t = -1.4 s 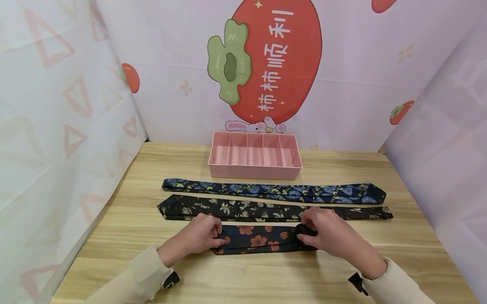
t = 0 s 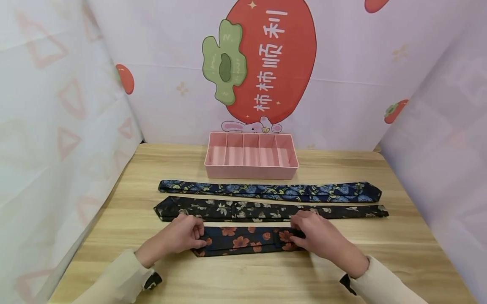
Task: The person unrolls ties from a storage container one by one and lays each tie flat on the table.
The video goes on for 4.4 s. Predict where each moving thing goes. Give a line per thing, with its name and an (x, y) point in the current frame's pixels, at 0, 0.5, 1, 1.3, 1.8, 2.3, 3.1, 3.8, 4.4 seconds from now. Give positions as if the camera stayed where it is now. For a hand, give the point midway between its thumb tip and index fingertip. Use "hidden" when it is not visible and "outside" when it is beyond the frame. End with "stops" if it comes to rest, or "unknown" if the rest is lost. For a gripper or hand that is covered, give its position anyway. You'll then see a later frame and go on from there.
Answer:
left hand: (203, 242) (194, 243) (191, 243) (191, 243) (185, 242) (182, 242) (173, 243) (172, 243) (165, 243)
right hand: (294, 236) (319, 236) (311, 235) (310, 239) (331, 236) (329, 231) (347, 230) (337, 232) (361, 226)

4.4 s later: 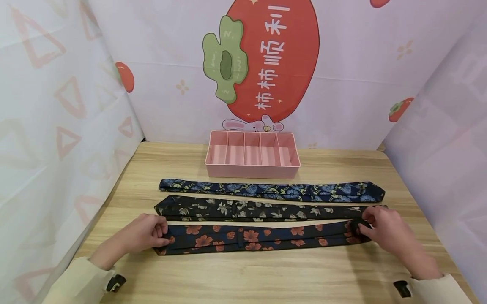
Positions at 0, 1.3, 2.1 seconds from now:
left hand: (165, 242) (155, 243) (154, 241)
right hand: (363, 227) (377, 224) (391, 224)

